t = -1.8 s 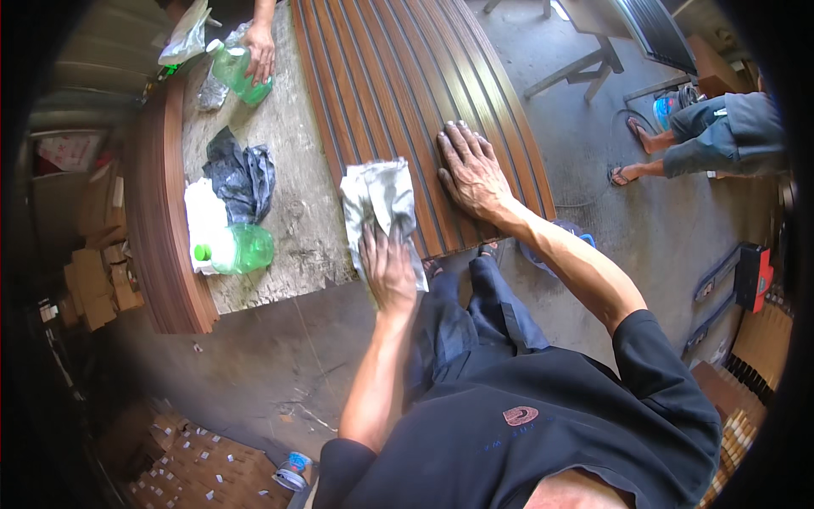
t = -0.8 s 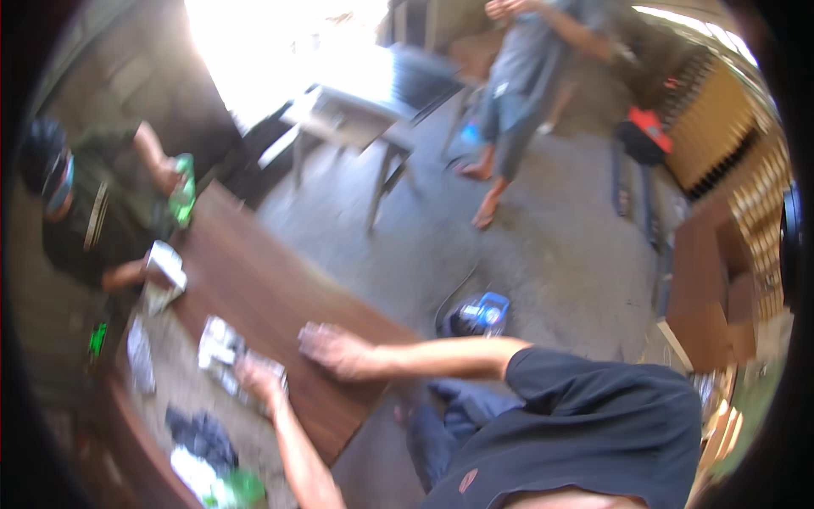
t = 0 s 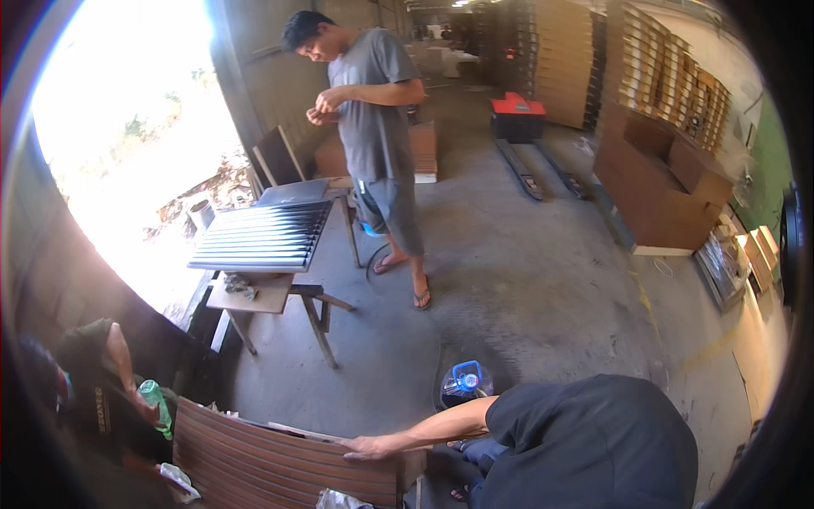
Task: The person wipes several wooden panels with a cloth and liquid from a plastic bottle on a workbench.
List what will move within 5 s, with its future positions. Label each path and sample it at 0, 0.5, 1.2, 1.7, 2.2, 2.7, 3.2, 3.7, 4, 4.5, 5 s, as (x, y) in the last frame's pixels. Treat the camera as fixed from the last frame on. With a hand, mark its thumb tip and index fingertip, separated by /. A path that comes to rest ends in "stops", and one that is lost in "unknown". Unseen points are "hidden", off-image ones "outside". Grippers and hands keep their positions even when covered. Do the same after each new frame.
stained white cloth: (341, 500) (369, 499) (320, 468) (335, 462) (378, 475) (335, 471) (326, 462) (332, 432) (347, 461) (329, 438) (313, 454)
left hand: (358, 506)/(343, 502) (377, 499)/(368, 493) (326, 453)/(322, 452) (355, 452)/(346, 452) (384, 467)/(371, 469) (331, 483)/(312, 485) outside outside outside outside outside
right hand: (342, 454)/(333, 438) (343, 456)/(330, 443) (338, 445)/(329, 446) (352, 451)/(347, 453) (346, 450)/(344, 452) (343, 449)/(341, 440) (358, 484)/(333, 472) (354, 464)/(334, 458) (373, 475)/(355, 473) (351, 451)/(336, 450) (334, 467)/(321, 465)

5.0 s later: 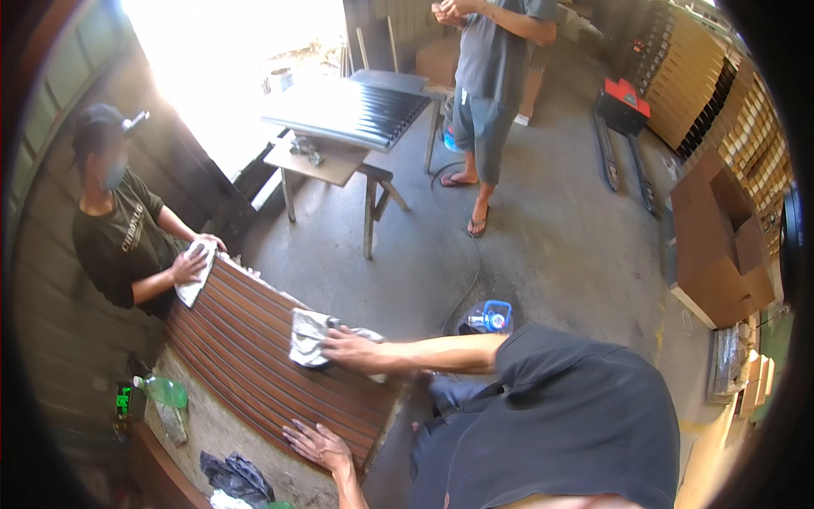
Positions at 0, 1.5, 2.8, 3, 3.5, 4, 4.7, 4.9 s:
stained white cloth: (324, 340) (309, 350) (283, 311) (352, 363) (334, 346) (282, 315) (336, 430) (291, 408)
left hand: (316, 424)/(292, 418) (322, 425)/(297, 419) (319, 418)/(293, 412) (324, 423)/(295, 417) (322, 424)/(294, 418) (317, 431)/(294, 426) (319, 470)/(306, 464) (318, 469)/(304, 463)
right hand: (340, 360)/(327, 354) (331, 365)/(318, 360) (305, 337)/(285, 330) (379, 373)/(360, 371) (363, 358)/(341, 356) (294, 333)/(278, 325) (363, 431)/(343, 439) (321, 413)/(305, 419)

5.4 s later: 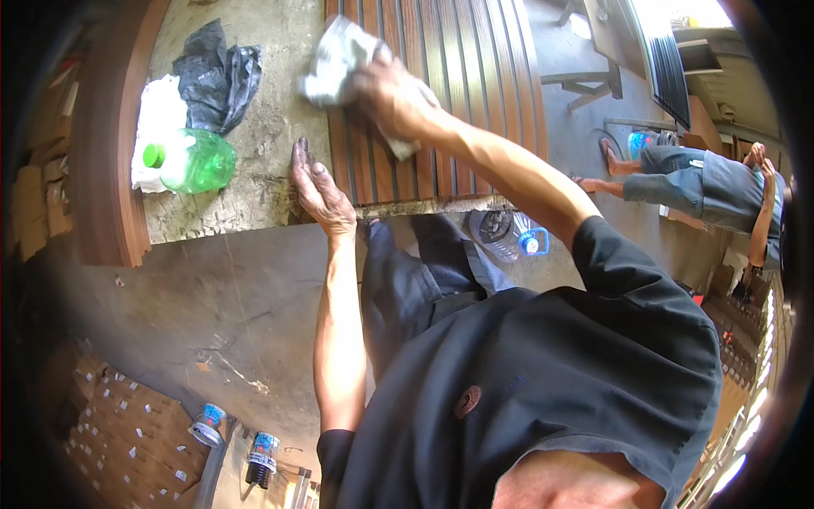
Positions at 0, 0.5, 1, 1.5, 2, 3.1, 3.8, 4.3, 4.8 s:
stained white cloth: (354, 71) (475, 258) (433, 185) (429, 198) (415, 143) (504, 271) (497, 254) (505, 247) (543, 227)
green plastic bottle with green cap: (195, 162) (195, 162) (195, 162) (195, 162) (195, 162) (195, 162) (413, 213) (458, 196) (323, 228)
left hand: (317, 160)/(297, 140) (339, 155)/(325, 131) (351, 160)/(345, 130) (354, 162)/(346, 132) (358, 160)/(349, 129) (207, 161)/(181, 155) (385, 205)/(385, 172) (431, 186)/(431, 157) (300, 225)/(298, 194)
right hand: (367, 112)/(352, 104) (484, 248)/(475, 236) (411, 189)/(407, 172) (404, 205)/(395, 182) (390, 166)/(380, 149) (525, 252)/(515, 237) (519, 236)/(517, 224) (527, 229)/(526, 219) (566, 204)/(564, 194)

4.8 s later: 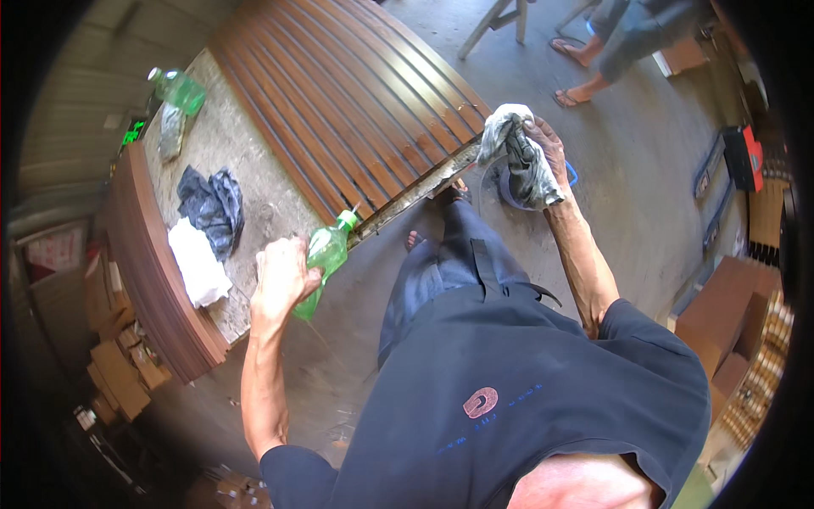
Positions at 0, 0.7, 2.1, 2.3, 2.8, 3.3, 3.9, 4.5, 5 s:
stained white cloth: (521, 153) (333, 173) (426, 146) (424, 125) (457, 134) (431, 153) (378, 117) (391, 194) (363, 194)
green plastic bottle with green cap: (323, 261) (261, 242) (245, 248) stops
brown grooved wooden panel: (333, 95) (333, 95) (333, 95) (333, 95) (333, 95) (333, 95) (333, 95) (333, 95) (316, 93)
left hand: (314, 269)/(303, 248) (276, 252)/(261, 242) (322, 206)/(303, 193) (318, 210)/(300, 197) (317, 211)/(299, 200) (315, 213)/(300, 203) (313, 214)/(295, 204) (315, 212)/(297, 204) (330, 224)/(299, 224)
right hand: (526, 118)/(519, 111) (335, 193)/(312, 180) (421, 162)/(399, 148) (423, 134)/(402, 119) (446, 141)/(429, 126) (434, 163)/(409, 159) (379, 133)/(361, 133) (394, 204)/(371, 210) (359, 202)/(338, 210)

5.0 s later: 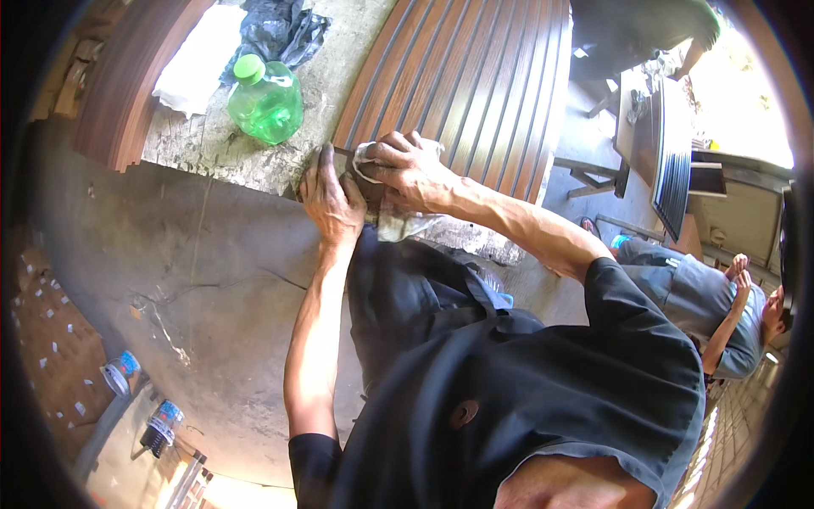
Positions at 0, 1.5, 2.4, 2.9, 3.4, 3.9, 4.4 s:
stained white cloth: (397, 181) (429, 106) (534, 79) (518, 96) (462, 29) (423, 3) (432, 18)
brown grooved wooden panel: (471, 76) (463, 52) (472, 59) stops
left hand: (345, 169)/(327, 139) (360, 128)/(351, 98) (354, 121)/(348, 91) (358, 121)/(349, 91) (366, 130)/(357, 98) stops
right hand: (386, 181)/(364, 167) (433, 110)/(429, 86) (523, 79)/(535, 58) (512, 94)/(521, 71) (443, 26)/(451, 3) (398, 4)/outside (423, 17)/outside

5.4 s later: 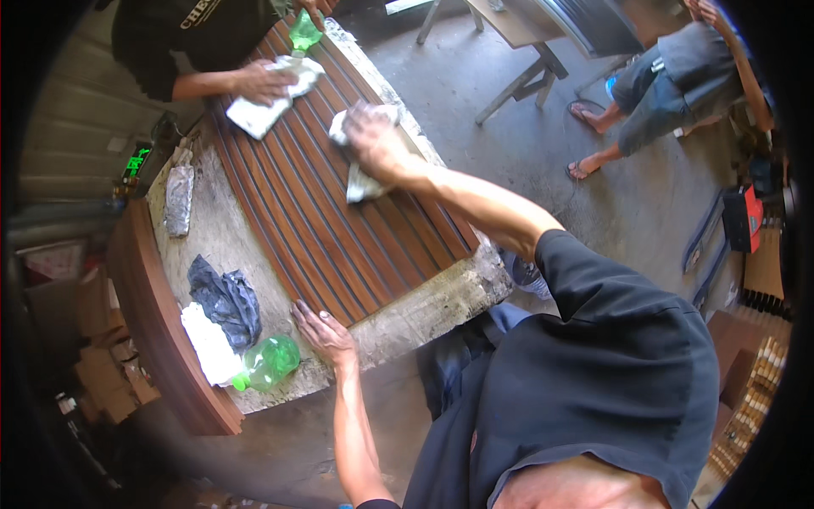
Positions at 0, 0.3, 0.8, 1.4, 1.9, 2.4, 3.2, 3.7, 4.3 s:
stained white cloth: (364, 146) (410, 250) (429, 223) (494, 237) (351, 284) (318, 268) (362, 276) (408, 227) (425, 248)
left hand: (323, 311)/(299, 299) (318, 313)/(295, 301) (318, 311)/(296, 299) (328, 300)/(302, 287) (348, 325)/(313, 309) stops
right hand: (361, 155)/(342, 131) (406, 259)/(384, 244) (427, 224)/(407, 203) (506, 211)/(509, 197) (351, 295)/(331, 280) (311, 273)/(293, 269) (364, 278)/(339, 267) (403, 225)/(385, 207) (431, 247)/(419, 228)

